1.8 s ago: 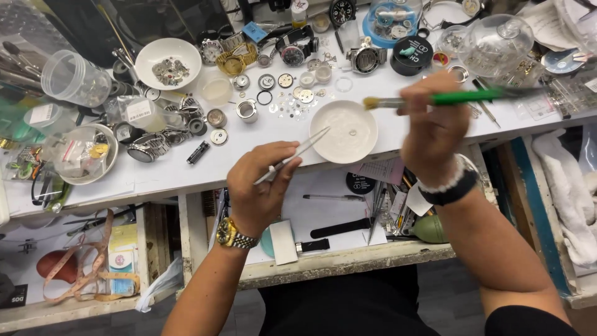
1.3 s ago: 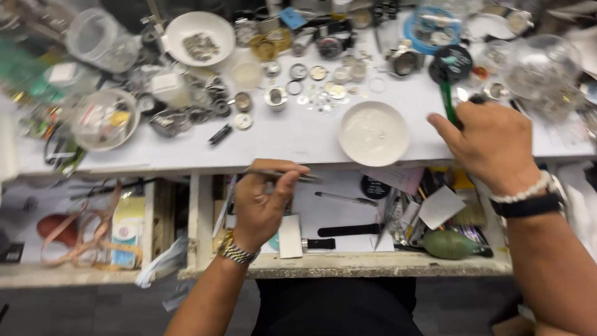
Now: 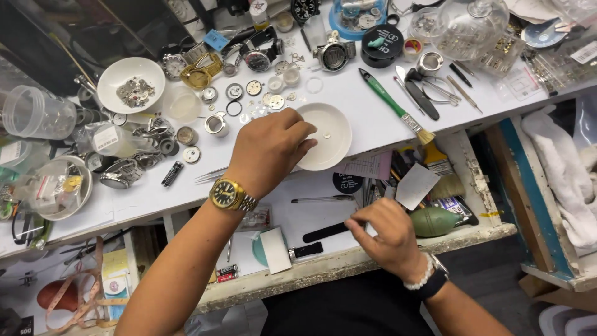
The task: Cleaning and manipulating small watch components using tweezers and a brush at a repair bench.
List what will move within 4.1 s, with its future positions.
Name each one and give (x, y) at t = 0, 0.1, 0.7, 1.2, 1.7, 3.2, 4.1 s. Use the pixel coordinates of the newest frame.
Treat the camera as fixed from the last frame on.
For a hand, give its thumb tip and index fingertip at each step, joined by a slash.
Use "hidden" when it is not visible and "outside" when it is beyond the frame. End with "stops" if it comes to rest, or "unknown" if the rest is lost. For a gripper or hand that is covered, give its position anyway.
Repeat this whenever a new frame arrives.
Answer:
steel tweezers: (222, 173) (222, 173) (254, 161) (325, 227) (340, 180) (319, 217) hidden
tiny round watch barrel: (327, 136) (327, 136) (327, 136) (327, 136) (327, 136) (280, 201) (304, 222)
left hand: (311, 138)/(307, 133) (318, 134)/(309, 133) (264, 157)/(254, 148) (307, 228)/(302, 221) (317, 247)/(311, 239) (270, 206)/(271, 200) (301, 227)/(297, 221)
right hand: (346, 224)/(353, 222) (348, 228)/(356, 227) (361, 217)/(362, 212) (316, 227)/(302, 207) (348, 178)/(338, 167) (336, 207)/(323, 207) (298, 225)/(300, 222)

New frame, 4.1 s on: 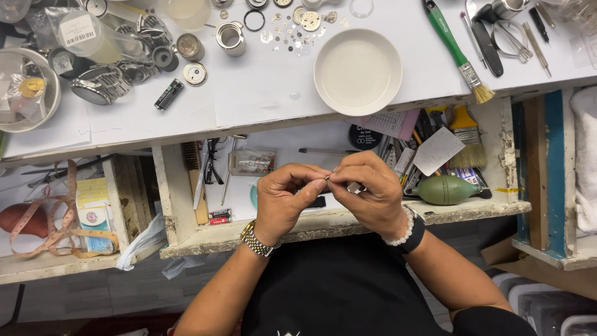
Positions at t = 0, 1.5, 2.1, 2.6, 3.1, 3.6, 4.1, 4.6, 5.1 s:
steel tweezers: hidden (350, 218) (347, 213) (351, 226) (351, 227) (360, 221) (418, 159) (437, 110) (467, 106)
tiny round watch barrel: (328, 176) (337, 187) (336, 183) (329, 178) (326, 181) (324, 182) (321, 173) hidden hidden
tiny metal barrel cover: hidden hidden hidden (330, 190) (330, 191) (340, 184) (411, 124) (419, 83) (419, 83)
left hand: (328, 182)/(323, 175) (325, 190)/(321, 189) (322, 184)/(322, 187) (316, 178)/(318, 182) (312, 182)/(314, 186) (315, 184)/(315, 182) (311, 175)/(317, 165) (311, 168)/(308, 158) (307, 95)/(307, 90)
right hand: (326, 180)/(330, 177) (328, 177)/(330, 192) (326, 179)/(326, 188) (330, 196)/(330, 196) (332, 194)/(330, 195) (340, 188)/(339, 188) (412, 125)/(413, 128) (433, 97)/(440, 88) (460, 112)/(470, 88)

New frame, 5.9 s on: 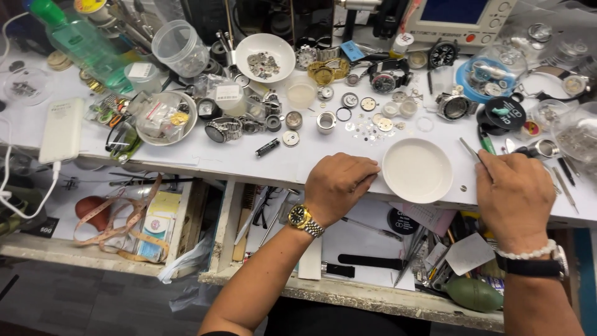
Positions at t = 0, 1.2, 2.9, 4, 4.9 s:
steel tweezers: (479, 160) (488, 170) stops
small clear plastic jar: (145, 80) hidden (141, 81) (341, 175) (334, 172)
clear jar lid with barcode label: (140, 71) hidden (143, 72) (346, 167) (342, 162)
left hand: (374, 172)/(377, 170) (385, 177)/(377, 172) (171, 69)/(141, 52) (354, 182)/(351, 143) (362, 180)/(344, 136)
right hand: (482, 163)/(484, 152) (448, 272)/(456, 287) (415, 261)/(418, 264) (403, 238)/(406, 233) (337, 178)/(337, 163)

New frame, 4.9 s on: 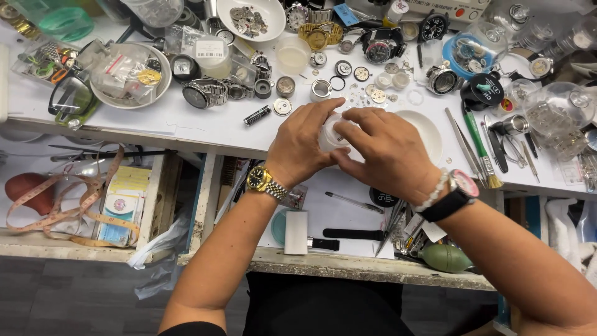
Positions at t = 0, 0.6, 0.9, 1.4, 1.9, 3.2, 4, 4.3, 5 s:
shallow white dish: (415, 138) (415, 138) (415, 138) (414, 138) (400, 123) (379, 122) (407, 129) (410, 138) (410, 138)
small clear plastic jar: (334, 138) (340, 134) (339, 136) (342, 134) (341, 134) (333, 130) (335, 133) (326, 132) (327, 127)
clear jar lid with barcode label: (337, 130) (356, 102) (344, 100) (344, 100) (344, 100) (344, 100) (344, 100) (326, 125) (322, 121)
left hand: (360, 148)/(344, 100) (352, 143)/(337, 91) (357, 146)/(345, 101) (357, 146)/(338, 98) (365, 147)/(332, 96) (362, 146)/(326, 91) (362, 139)/(331, 96) (341, 137)/(325, 119) (342, 137)/(343, 115)
right hand: (335, 146)/(337, 128) (363, 86)/(360, 84) (383, 119)/(396, 75) (399, 178)/(414, 97) (390, 165)/(399, 73) (361, 169)/(365, 73) (385, 161)/(413, 89) (393, 167)/(421, 103) (495, 146)/(506, 134)

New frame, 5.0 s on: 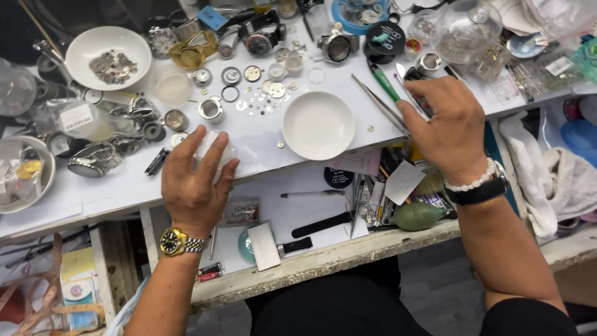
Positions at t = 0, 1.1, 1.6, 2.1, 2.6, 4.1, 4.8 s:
green-handled brush: (390, 91) (390, 91) (420, 90) (489, 88) (523, 86) (346, 85) (341, 97)
steel tweezers: (381, 105) (315, 202) (325, 138) (330, 128) (312, 130) (286, 137) (280, 143)
tiny metal barrel cover: (370, 129) (370, 129) (370, 129) (370, 129) (367, 117) (317, 117) (312, 123)
left hand: (234, 158)/(222, 137) (356, 203)/(359, 186) (367, 135)/(363, 120) (373, 122)/(364, 117) (359, 119)/(350, 114) (297, 123)/(288, 125) (292, 129)/(282, 130)
right hand: (400, 102)/(406, 85) (404, 134)/(407, 120) (420, 94)/(420, 70) (458, 93)/(465, 87) (484, 80)/(486, 84) (321, 87)/(324, 91) (314, 97)/(316, 101)

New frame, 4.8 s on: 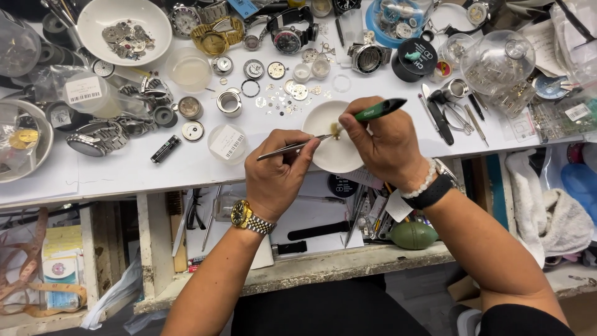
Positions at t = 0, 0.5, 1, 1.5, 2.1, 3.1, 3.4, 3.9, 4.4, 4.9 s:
green-handled brush: (369, 114) (370, 111) (394, 101) (377, 112) (407, 99) (379, 109) (370, 111) (392, 124) (395, 111) (379, 116)
steel tweezers: (295, 147) (293, 148) (296, 146) (294, 145) (292, 145) (293, 146) (293, 147) (301, 175) (319, 180) (314, 180)
tiny metal barrel cover: (335, 135) (333, 136) (337, 136) (337, 135) (338, 135) (336, 132) (354, 153) (354, 153) (351, 145) (344, 140)
left hand: (316, 140)/(306, 139) (315, 140)/(304, 141) (315, 141)/(305, 140) (315, 140)/(305, 139) (314, 142)/(302, 138) (313, 139)/(304, 139) (314, 139)/(305, 139) (324, 172)/(322, 165) (327, 180)/(333, 173) (326, 176)/(331, 169)
right hand: (345, 112)/(345, 115) (346, 115)/(348, 119) (369, 101)/(364, 106) (353, 113)/(351, 116) (382, 100)/(374, 108) (352, 108)/(348, 111) (347, 110)/(344, 113) (370, 122)/(364, 129) (372, 109)/(369, 115) (358, 112)/(358, 120)

